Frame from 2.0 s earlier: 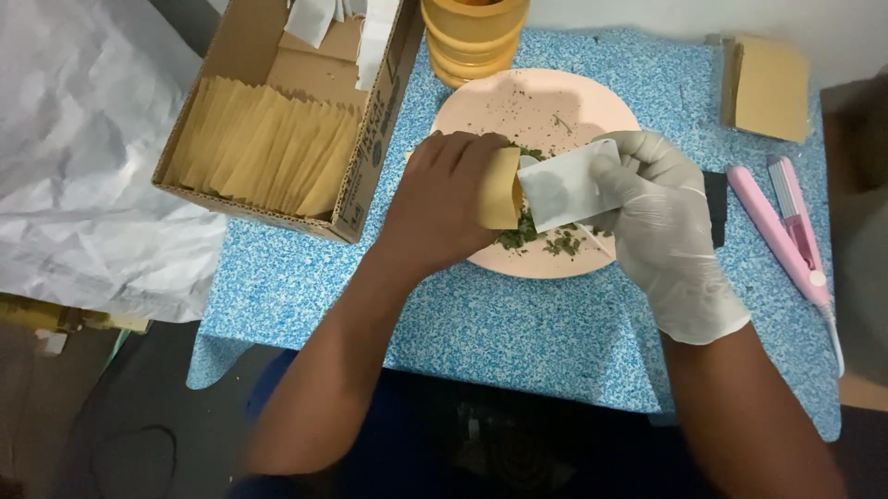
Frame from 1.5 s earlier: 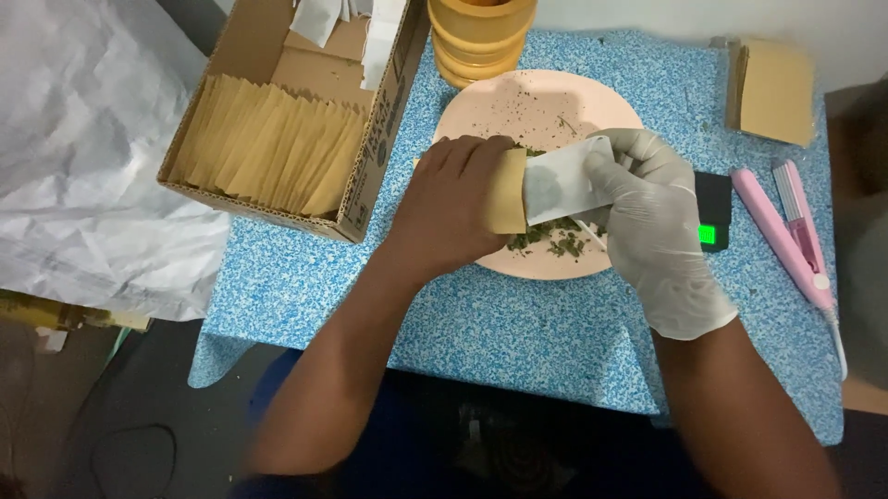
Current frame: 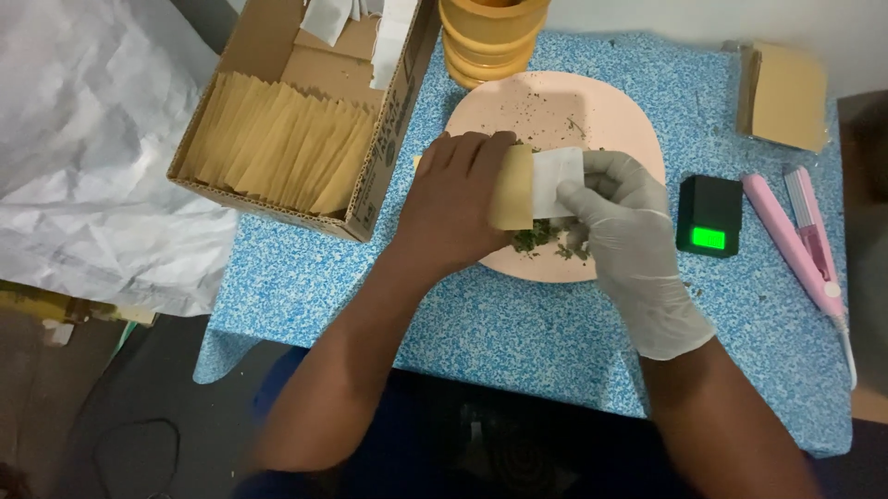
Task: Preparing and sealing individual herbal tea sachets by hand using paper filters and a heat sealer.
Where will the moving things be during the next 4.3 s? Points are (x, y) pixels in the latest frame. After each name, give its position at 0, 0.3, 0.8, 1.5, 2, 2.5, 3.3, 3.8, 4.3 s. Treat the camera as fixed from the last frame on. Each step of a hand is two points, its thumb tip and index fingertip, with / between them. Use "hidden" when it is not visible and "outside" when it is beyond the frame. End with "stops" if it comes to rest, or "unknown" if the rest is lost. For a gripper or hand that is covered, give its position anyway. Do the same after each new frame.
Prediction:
white filter tea bag: (551, 183) (552, 184) (553, 179) (556, 188) (564, 224) (566, 247) (577, 282) (579, 293) hidden
brown kraft paper sachet: (508, 189) (511, 191) (510, 189) (515, 197) (515, 213) (519, 229) (525, 257) (532, 273) (546, 233)
left hand: (515, 227)/(513, 138) (516, 227)/(518, 144) (516, 223)/(519, 139) (514, 234)/(526, 153) (531, 263)/(544, 165) (534, 277)/(563, 190) (535, 301)/(584, 226) (533, 316)/(584, 265) (499, 252)/(550, 185)
right hand: (560, 187)/(567, 169) (539, 193)/(550, 180) (558, 184)/(568, 175) (544, 198)/(557, 179) (575, 269)/(564, 199) (615, 214)/(560, 231) (556, 272)/(554, 267) (553, 287)/(577, 292) (607, 231)/(611, 268)

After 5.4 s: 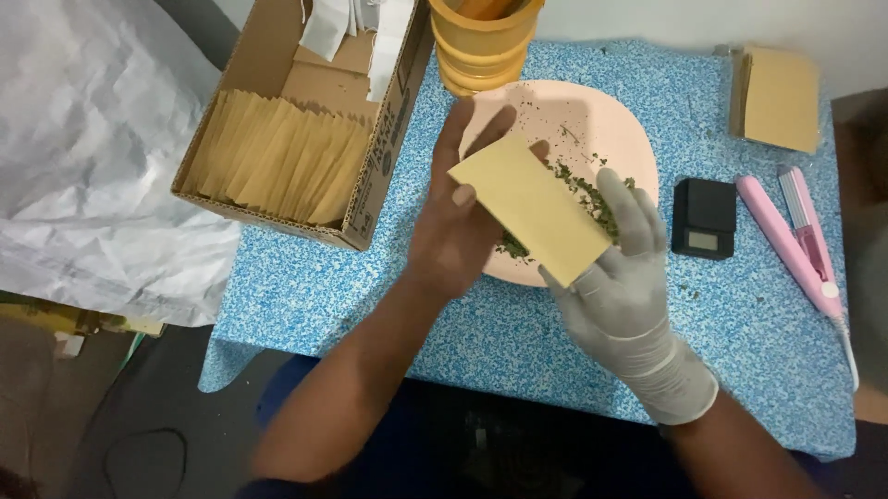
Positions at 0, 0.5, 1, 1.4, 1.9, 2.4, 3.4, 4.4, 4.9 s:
brown kraft paper sachet: (530, 208) (505, 218) (506, 220) stops
left hand: (469, 188)/(467, 105) (495, 183)/(489, 121) (493, 184)/(492, 138) (496, 186)/(496, 148) (492, 188)/(491, 149) (485, 182)/(490, 150) (470, 168)/(490, 134) (464, 170)/(492, 146) (463, 169)/(493, 150)
right hand: (552, 255)/(547, 225) (540, 252)/(510, 229) (520, 256)/(502, 232) (536, 257)/(510, 240) (540, 262)/(511, 237) (519, 267)/(505, 234) (524, 265)/(502, 235) (529, 262)/(508, 231) (518, 263)/(503, 234)

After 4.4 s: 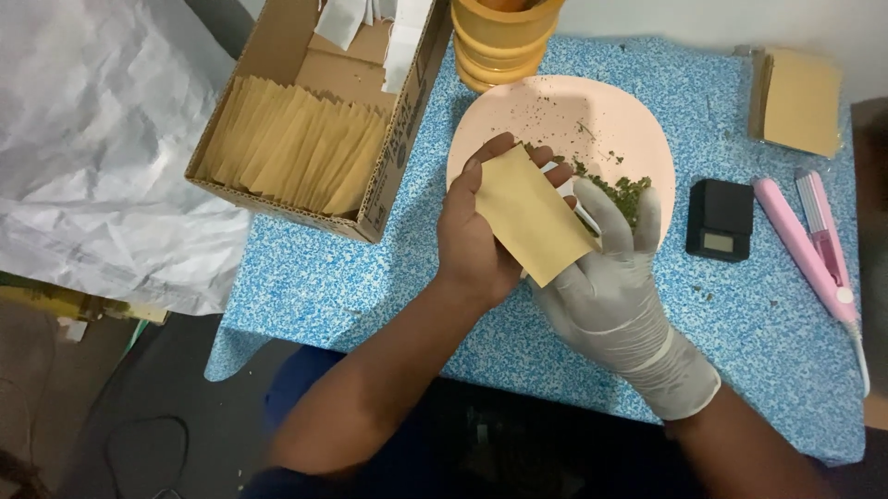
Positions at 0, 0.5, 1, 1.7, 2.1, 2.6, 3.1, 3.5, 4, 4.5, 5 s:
brown kraft paper sachet: (530, 213) (530, 215) (531, 215) (534, 215) (532, 214) (532, 213) (532, 209) (530, 203) (521, 195) (521, 194) (556, 196)
left hand: (483, 163)/(511, 139) (482, 162)/(512, 144) (486, 163)/(513, 143) (487, 163)/(516, 145) (485, 163)/(515, 144) (486, 160)/(512, 143) (489, 154)/(510, 139) (477, 151)/(502, 135) (466, 148)/(490, 128) (463, 147)/(500, 135) (516, 156)/(519, 125)
right hand: (544, 257)/(525, 226) (534, 258)/(520, 228) (524, 267)/(525, 232) (531, 270)/(532, 226) (530, 275)/(530, 232) (531, 269)/(536, 232) (545, 268)/(556, 256) (556, 272)/(565, 262) (609, 249)/(606, 233) (579, 212)/(581, 196) (618, 198)/(619, 172)

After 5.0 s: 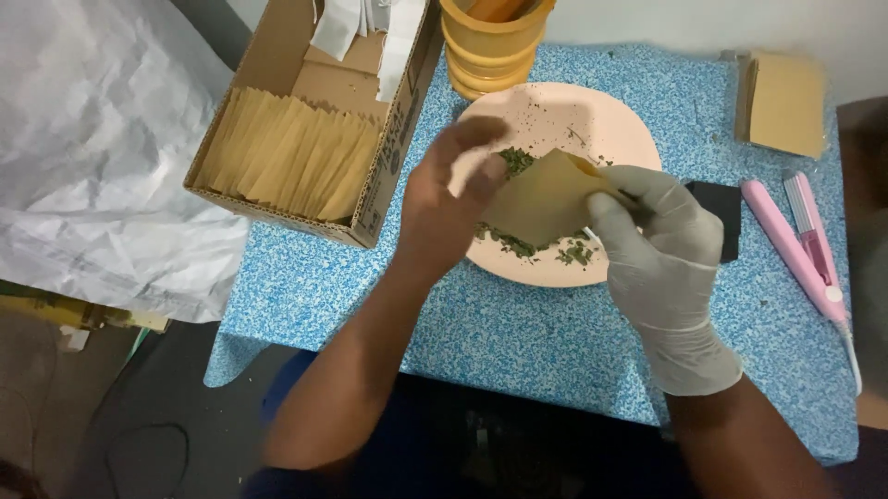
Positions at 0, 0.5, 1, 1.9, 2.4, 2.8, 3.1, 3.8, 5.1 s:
brown kraft paper sachet: (542, 200) (546, 221) (544, 223) (552, 228) (551, 228) (549, 224) (548, 223) (564, 220) (571, 252)
pink heat sealer: (801, 249) (801, 249) (801, 249) (801, 249) (801, 249) (801, 249) (815, 243) (836, 227) (631, 244)
left hand: (501, 161)/(504, 131) (542, 207)/(547, 190) (530, 196)/(534, 199) (548, 203)/(546, 204) (553, 201)/(546, 209) (546, 205)/(540, 200) (551, 205)/(544, 198) (562, 204)/(561, 196) (560, 234)/(567, 215)
right hand: (602, 200)/(602, 175) (576, 214)/(605, 161) (582, 209)/(611, 162) (586, 221)/(620, 175) (584, 220)/(618, 174) (716, 195)/(695, 211) (789, 236)/(818, 226) (815, 242)/(837, 222) (614, 265)/(635, 213)

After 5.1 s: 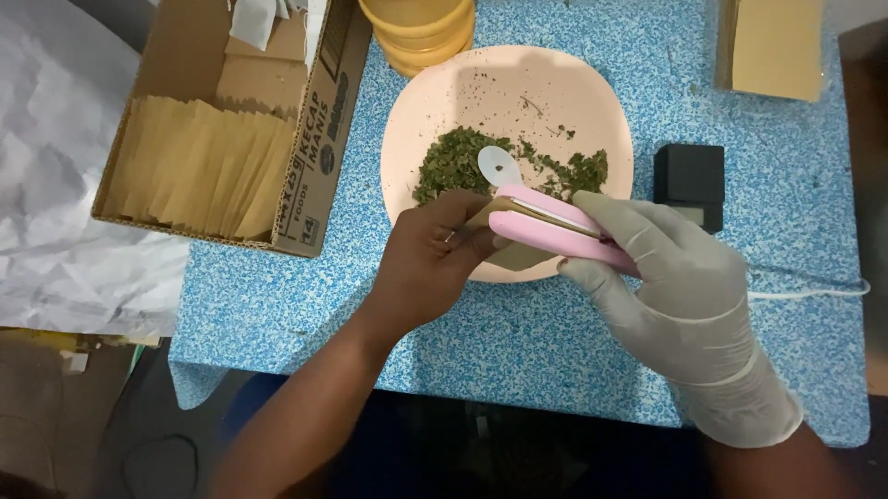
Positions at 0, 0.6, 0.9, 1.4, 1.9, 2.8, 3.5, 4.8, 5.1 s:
brown kraft paper sachet: (516, 249) (517, 251) (517, 251) (521, 250) (488, 217) (514, 215) stops
pink heat sealer: (583, 236) (581, 237) (582, 237) (583, 238) (588, 232) (611, 224) (606, 223) stops
left hand: (500, 232)/(510, 207) (506, 234)/(514, 210) (505, 233)/(516, 208) (506, 233)/(519, 208) (499, 231)/(505, 200) (478, 219)/(484, 209) (476, 213)/(483, 216) (483, 224)/(493, 205) (483, 223)/(493, 206)
right hand: (567, 260)/(587, 197) (566, 258)/(586, 200) (567, 258)/(586, 201) (566, 253)/(583, 204) (573, 241)/(590, 201) (591, 228)/(610, 187) (587, 227)/(604, 186) (583, 228)/(599, 191) (584, 229)/(598, 190)

